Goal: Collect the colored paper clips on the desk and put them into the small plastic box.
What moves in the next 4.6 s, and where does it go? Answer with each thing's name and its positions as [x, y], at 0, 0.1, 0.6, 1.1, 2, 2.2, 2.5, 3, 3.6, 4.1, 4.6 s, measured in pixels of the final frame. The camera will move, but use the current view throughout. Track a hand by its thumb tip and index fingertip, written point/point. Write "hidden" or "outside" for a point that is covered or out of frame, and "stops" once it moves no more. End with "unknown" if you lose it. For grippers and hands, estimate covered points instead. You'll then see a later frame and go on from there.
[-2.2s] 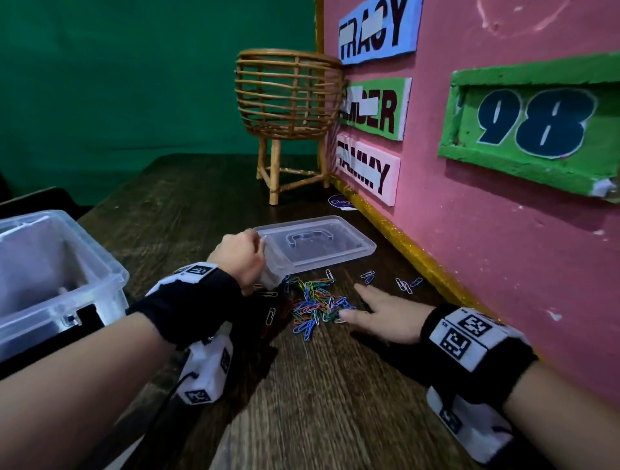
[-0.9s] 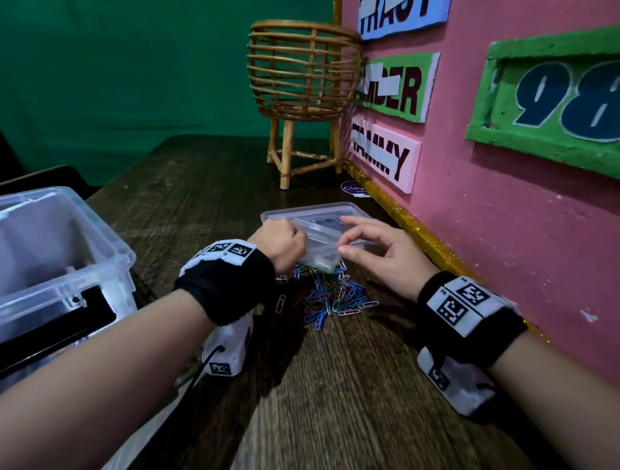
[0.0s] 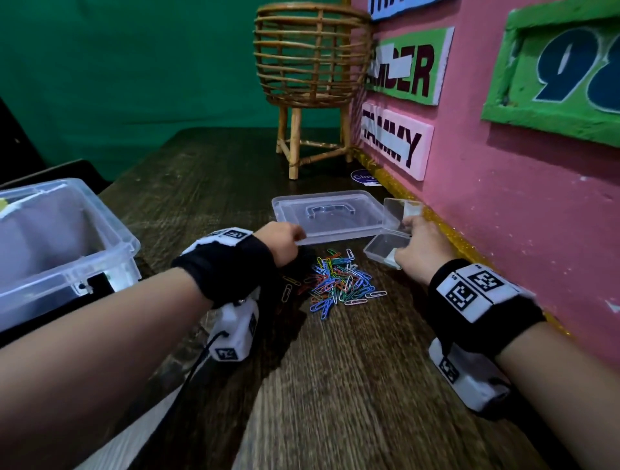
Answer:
small clear hinged plastic box: [393, 235] [393, 235] [400, 239] [400, 235] [394, 237] [393, 237] [389, 238] [381, 244] [356, 256] stops
bunch of colored paper clips: [338, 282] [338, 282] [338, 282] [351, 294] [322, 290] [338, 301] [325, 294] [326, 295] [347, 229] [360, 273] [360, 273]
left hand: [291, 244]/[303, 235] [289, 240]/[292, 234] [339, 247]/[329, 237] [369, 288]/[372, 268] [304, 262]/[295, 262] [367, 314]/[385, 298] [349, 292]/[357, 278] [329, 304]/[342, 284] [355, 237]/[356, 224] [336, 232]/[346, 230] [335, 250]/[349, 253]
right hand: [398, 250]/[402, 220] [398, 251]/[404, 220] [404, 250]/[421, 223] [406, 246]/[423, 219] [403, 249]/[410, 223] [401, 248]/[410, 223] [400, 248]/[405, 222] [403, 255]/[394, 228] [368, 260]/[361, 238] [376, 261]/[361, 241] [374, 263]/[364, 240]

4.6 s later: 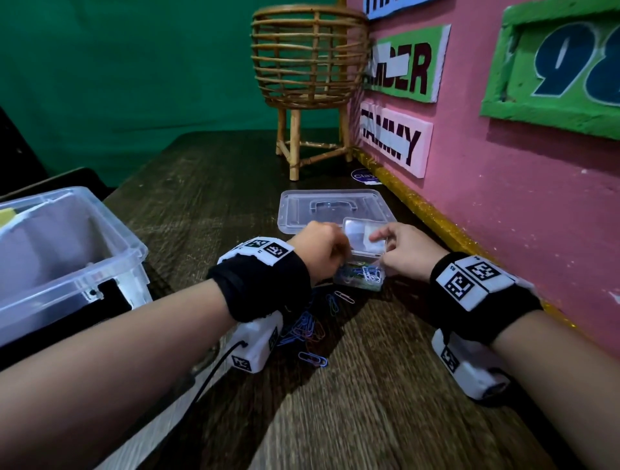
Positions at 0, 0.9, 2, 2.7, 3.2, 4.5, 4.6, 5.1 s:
small clear hinged plastic box: [361, 258] [385, 252] [361, 272] [358, 273] [364, 270] [353, 274] stops
left hand: [339, 250]/[353, 253] [349, 323]/[366, 307] [328, 318]/[337, 296] [329, 351]/[326, 269] [312, 321]/[327, 305] [333, 291]/[340, 271] [334, 286]/[341, 272] [342, 267]/[346, 263]
right hand: [377, 261]/[367, 239] [404, 251]/[404, 231] [375, 272]/[367, 250] [374, 276]/[361, 254] [382, 273]/[367, 251] [385, 265]/[381, 254] [384, 274]/[388, 261] [394, 304]/[398, 302]

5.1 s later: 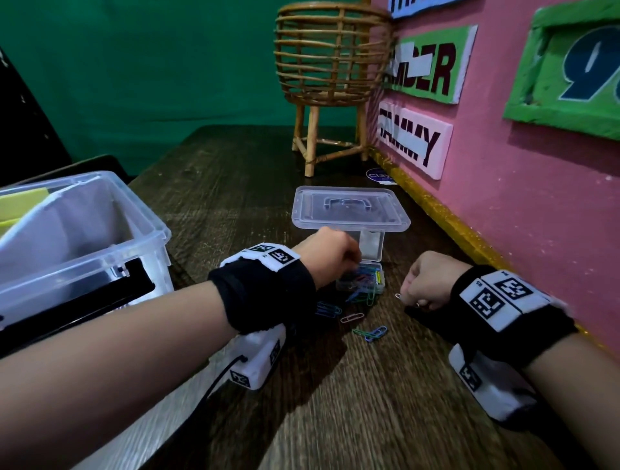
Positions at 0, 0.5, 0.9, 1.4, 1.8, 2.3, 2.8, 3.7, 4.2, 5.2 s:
small clear hinged plastic box: [366, 266] [366, 266] [366, 266] [366, 266] [366, 266] [366, 266] [371, 265] [367, 274] [376, 279] [365, 288]
white paper clip: [405, 298] [407, 299] [415, 303] [416, 303] [392, 266] [367, 264] hidden hidden hidden hidden
left hand: [354, 262]/[359, 259] [372, 283]/[373, 271] [366, 260]/[375, 254] [350, 266]/[353, 263] [364, 269]/[372, 264] [359, 265]/[365, 255] [362, 299]/[371, 290] [319, 353]/[338, 299] [329, 329]/[341, 307] [357, 284]/[372, 282]
right hand: [404, 302]/[408, 301] [405, 302]/[408, 297] [404, 304]/[406, 297] [401, 294]/[410, 294] [390, 267]/[396, 267] [369, 271]/[376, 261] [384, 255]/[386, 252] [386, 271]/[378, 268] [386, 273]/[379, 268] [382, 289]/[372, 274]

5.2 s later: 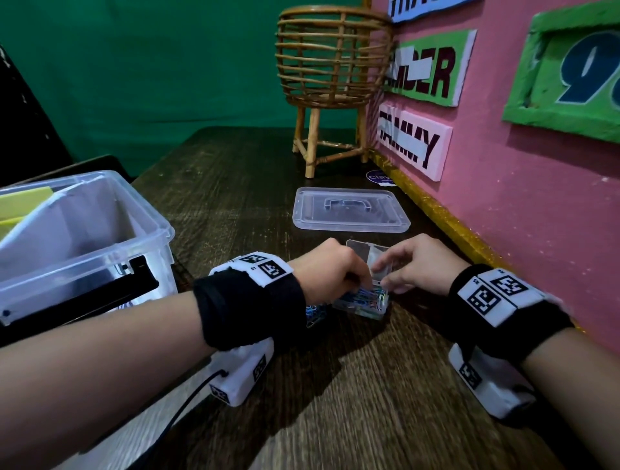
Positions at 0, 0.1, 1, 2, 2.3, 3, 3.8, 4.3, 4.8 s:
left hand: [358, 283]/[372, 281] [358, 279]/[370, 276] [365, 299]/[374, 293] [362, 247]/[361, 241] [352, 246]/[361, 239] [358, 258]/[364, 251] [365, 302]/[377, 292] [365, 292]/[374, 278] [365, 281]/[367, 275]
right hand: [383, 289]/[372, 274] [383, 289]/[374, 273] [383, 289]/[374, 275] [363, 256]/[369, 255] [373, 256]/[379, 255] [378, 285]/[372, 279] [377, 284]/[369, 273] [380, 296]/[375, 279] [384, 286]/[379, 279]

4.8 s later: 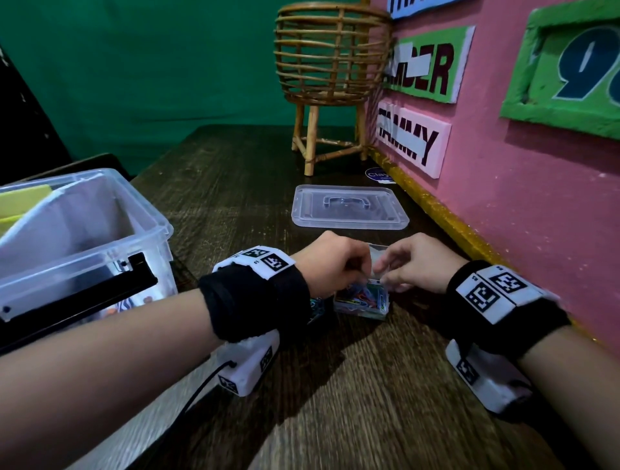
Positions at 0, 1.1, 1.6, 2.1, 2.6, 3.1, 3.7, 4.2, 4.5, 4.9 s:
small clear hinged plastic box: [363, 288] [366, 276] [363, 277] [367, 281] [362, 282] [367, 279] [373, 275] [371, 276] stops
left hand: [363, 277]/[365, 272] [313, 341]/[321, 280] [309, 315]/[319, 305] [365, 281]/[369, 270] [345, 277]/[346, 273] [316, 269]/[321, 268] [284, 341]/[287, 323] [334, 292]/[325, 291] [326, 348]/[345, 319] [333, 302]/[346, 291]
right hand: [382, 282]/[377, 275] [390, 277]/[384, 272] [382, 277]/[379, 272] [379, 276]/[375, 270] [369, 290]/[375, 279] [381, 268]/[379, 271] [386, 262]/[385, 267] [384, 262]/[383, 267] stops

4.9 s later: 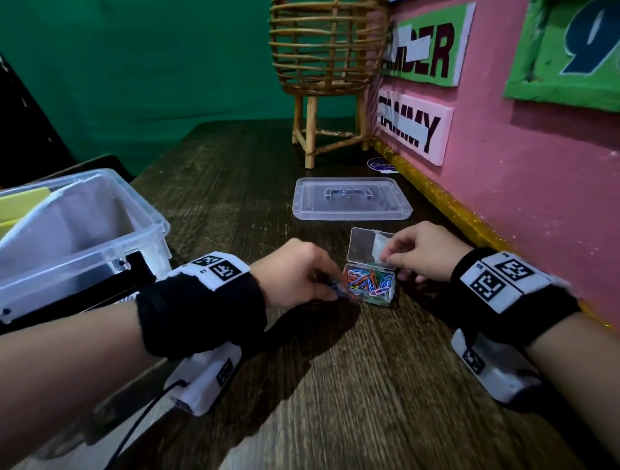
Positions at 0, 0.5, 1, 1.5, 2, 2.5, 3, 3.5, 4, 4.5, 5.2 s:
small clear hinged plastic box: [370, 270] [369, 273] [367, 272] [366, 271] [365, 265] [365, 266] [361, 265] [359, 261] [354, 269] [358, 272] [364, 278]
left hand: [336, 295]/[349, 284] [363, 268]/[373, 255] [312, 311]/[314, 308] [334, 295]/[332, 293] [358, 255]/[368, 254] [360, 279]/[371, 267] [352, 258]/[349, 251] [340, 232]/[348, 219] [345, 247]/[349, 243] [345, 281]/[358, 248] [373, 302]/[358, 271]
right hand: [383, 255]/[380, 260] [382, 259]/[375, 263] [375, 262]/[375, 265] [378, 261]/[373, 263] [391, 260]/[377, 267] [392, 262]/[377, 268] [388, 260]/[374, 263] [385, 249]/[382, 243] [361, 261]/[372, 250] [368, 284]/[361, 256] [370, 296]/[359, 262]

